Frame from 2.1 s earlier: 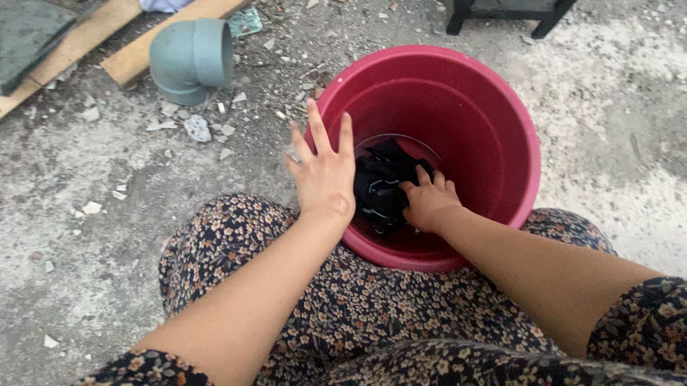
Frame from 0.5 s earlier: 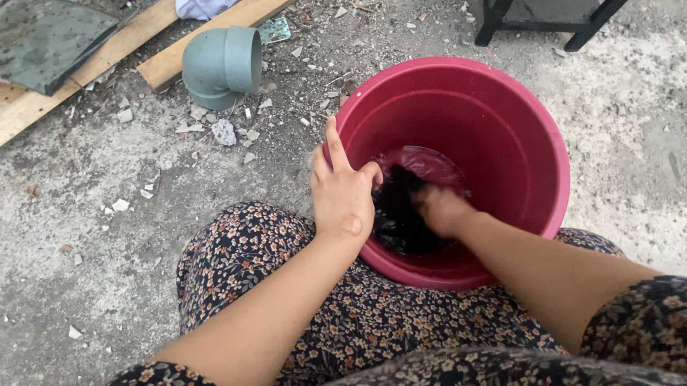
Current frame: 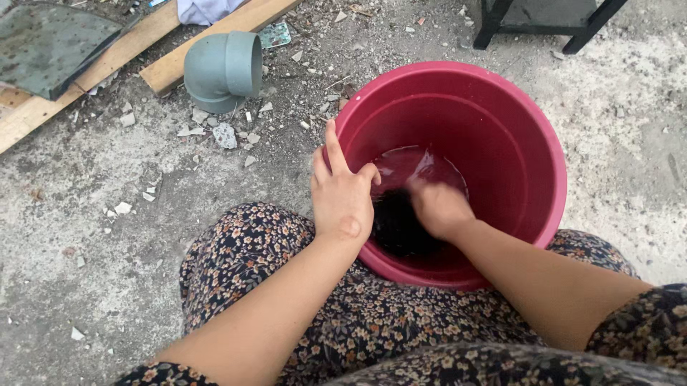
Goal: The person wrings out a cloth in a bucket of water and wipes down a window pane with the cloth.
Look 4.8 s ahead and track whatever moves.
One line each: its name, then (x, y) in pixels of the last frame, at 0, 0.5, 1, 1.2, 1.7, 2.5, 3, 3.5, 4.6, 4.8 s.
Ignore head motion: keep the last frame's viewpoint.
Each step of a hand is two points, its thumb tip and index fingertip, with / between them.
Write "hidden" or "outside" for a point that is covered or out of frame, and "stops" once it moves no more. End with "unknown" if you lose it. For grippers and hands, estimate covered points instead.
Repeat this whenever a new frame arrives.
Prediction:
black cloth: (399, 223) (408, 217) (406, 217) (402, 225) (423, 194) (411, 180) (426, 175) (434, 158) (431, 158) (424, 161)
left hand: (366, 186)/(373, 185) (365, 183)/(374, 178) (368, 183)/(377, 172) (370, 185)/(379, 171) (420, 215)/(419, 137) (387, 166)/(392, 136) (421, 179)/(426, 146) (406, 166)/(404, 145) (414, 185)/(415, 139) (419, 180)/(418, 132)
right hand: (419, 199)/(414, 190) (439, 249)/(416, 243) (425, 235)/(408, 231) (428, 238)/(423, 237) (434, 150)/(420, 156) (431, 200)/(440, 156) (443, 174)/(442, 154) (485, 153)/(460, 142) (453, 154)/(452, 144) (432, 186)/(453, 123)

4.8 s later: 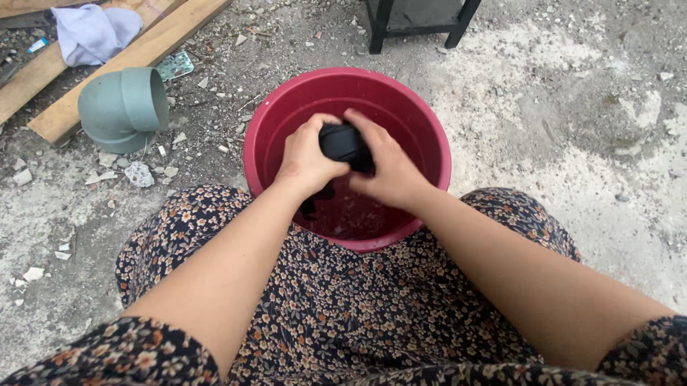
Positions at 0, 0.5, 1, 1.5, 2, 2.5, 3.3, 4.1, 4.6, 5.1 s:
black cloth: (343, 147) (362, 130) (336, 143) (350, 169) (356, 178) (369, 166) (347, 168) (356, 165) stops
left hand: (347, 166)/(336, 121) (372, 163)/(355, 99) (335, 176)/(323, 160) (342, 198)/(332, 177) (337, 173)/(341, 169) (345, 157)/(387, 126) (356, 184)/(348, 185) (348, 174)/(343, 157) (336, 197)/(329, 176) (356, 204)/(343, 190)
right hand: (355, 167)/(356, 106) (373, 136)/(365, 128) (359, 149)/(361, 103) (364, 181)/(343, 137) (360, 194)/(365, 187) (366, 161)/(373, 148) (364, 186)/(344, 134) (358, 189)/(363, 189) (355, 193)/(350, 147) (360, 173)/(359, 150)

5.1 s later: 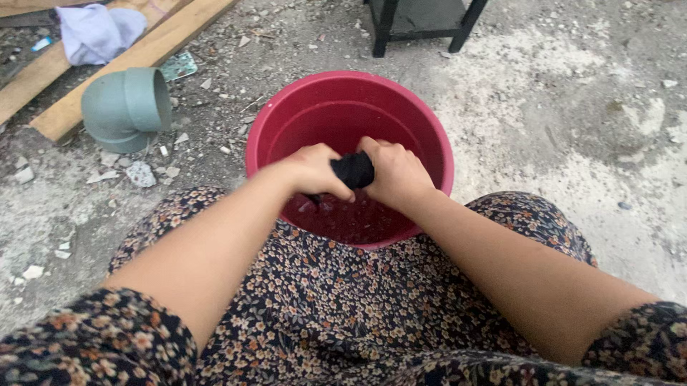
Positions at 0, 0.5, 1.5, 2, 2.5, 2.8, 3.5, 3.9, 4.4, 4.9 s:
black cloth: (352, 170) (354, 161) (357, 171) (354, 176) (345, 154) (344, 110) hidden hidden hidden hidden
left hand: (354, 207)/(341, 193) (340, 167)/(340, 131) (360, 207)/(348, 196) (335, 185)/(338, 160) (330, 159)/(331, 130) (339, 148)/(333, 93) unknown
right hand: (358, 176)/(358, 153) (355, 191)/(361, 191) (372, 186)/(354, 132) (353, 203)/(364, 203) (344, 182)/(355, 183) (364, 134)/(378, 84) unknown

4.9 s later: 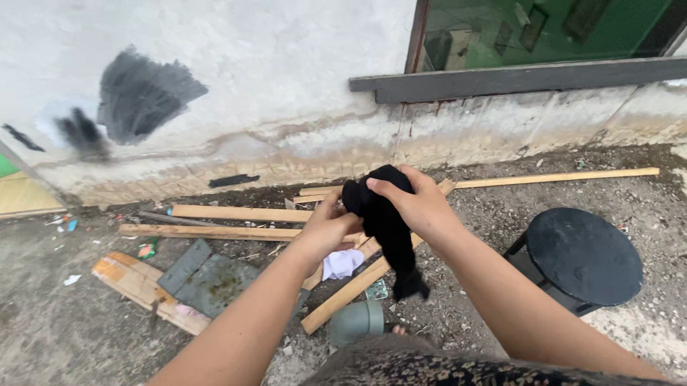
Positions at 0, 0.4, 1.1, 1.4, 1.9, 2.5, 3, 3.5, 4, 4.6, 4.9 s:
black cloth: (382, 209) (445, 139) (521, 110) (545, 105) (532, 56) outside (519, 16) (502, 30) (504, 31) (494, 45) (497, 48)
left hand: (357, 219)/(351, 199) (414, 142)/(413, 133) (495, 129)/(502, 140) (515, 110)/(534, 117) (520, 24)/(538, 38) (434, 10)/(433, 41) outside/(524, 2) outside outside/(490, 3) (513, 7)/(504, 18) outside/(480, 11)
right hand: (372, 184)/(376, 184) (456, 113)/(453, 122) (539, 72)/(538, 73) (570, 75)/(567, 76) (557, 31)/(554, 44) outside outside outside/(535, 7) outside/(556, 8) (508, 25)/(521, 26) (503, 11)/(506, 27)

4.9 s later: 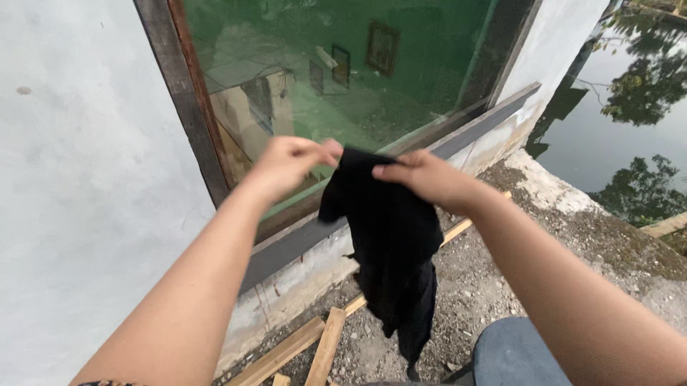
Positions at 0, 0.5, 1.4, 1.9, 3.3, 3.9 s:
black cloth: (389, 236) (392, 167) (435, 194) (418, 168) (369, 181) (333, 185)
left hand: (327, 152)/(333, 162) (377, 275)/(392, 275) (268, 161)/(303, 198) (339, 243)/(371, 248) (305, 149)/(318, 163) (311, 152)/(329, 160)
right hand: (377, 178)/(385, 188) (427, 67)/(417, 72) (493, 139)/(481, 152) (496, 103)/(483, 122) (397, 136)/(367, 141) (395, 129)/(323, 170)

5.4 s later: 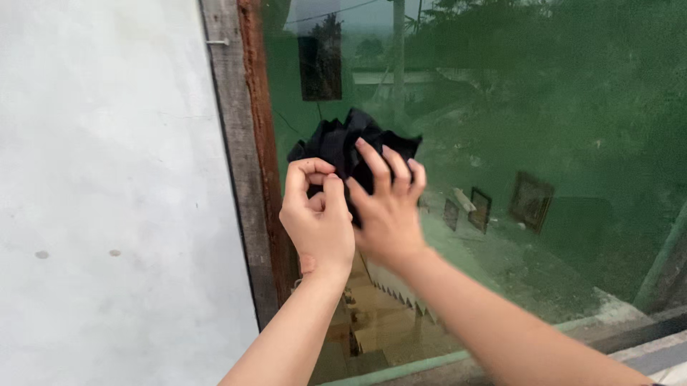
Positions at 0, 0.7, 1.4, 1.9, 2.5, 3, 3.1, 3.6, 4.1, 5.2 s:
black cloth: (349, 150) (364, 122) (507, 129) (384, 113) (360, 2) outside (344, 21) (318, 13) outside (512, 64)
left hand: (333, 176)/(332, 172) (302, 190)/(312, 198) (310, 199)/(320, 214) (306, 182)/(318, 199) (314, 112)/(331, 135) (295, 90)/(318, 115) (295, 95)/(316, 117) (289, 97)/(309, 119) (275, 82)/(297, 103) (290, 80)/(291, 95)
right hand: (344, 199)/(351, 177) (408, 146)/(407, 136) (482, 160)/(493, 137) (355, 163)/(383, 132) (356, 43)/outside (396, 16)/outside (349, 48)/outside (346, 45)/outside (345, 33)/outside (497, 80)/(519, 40)

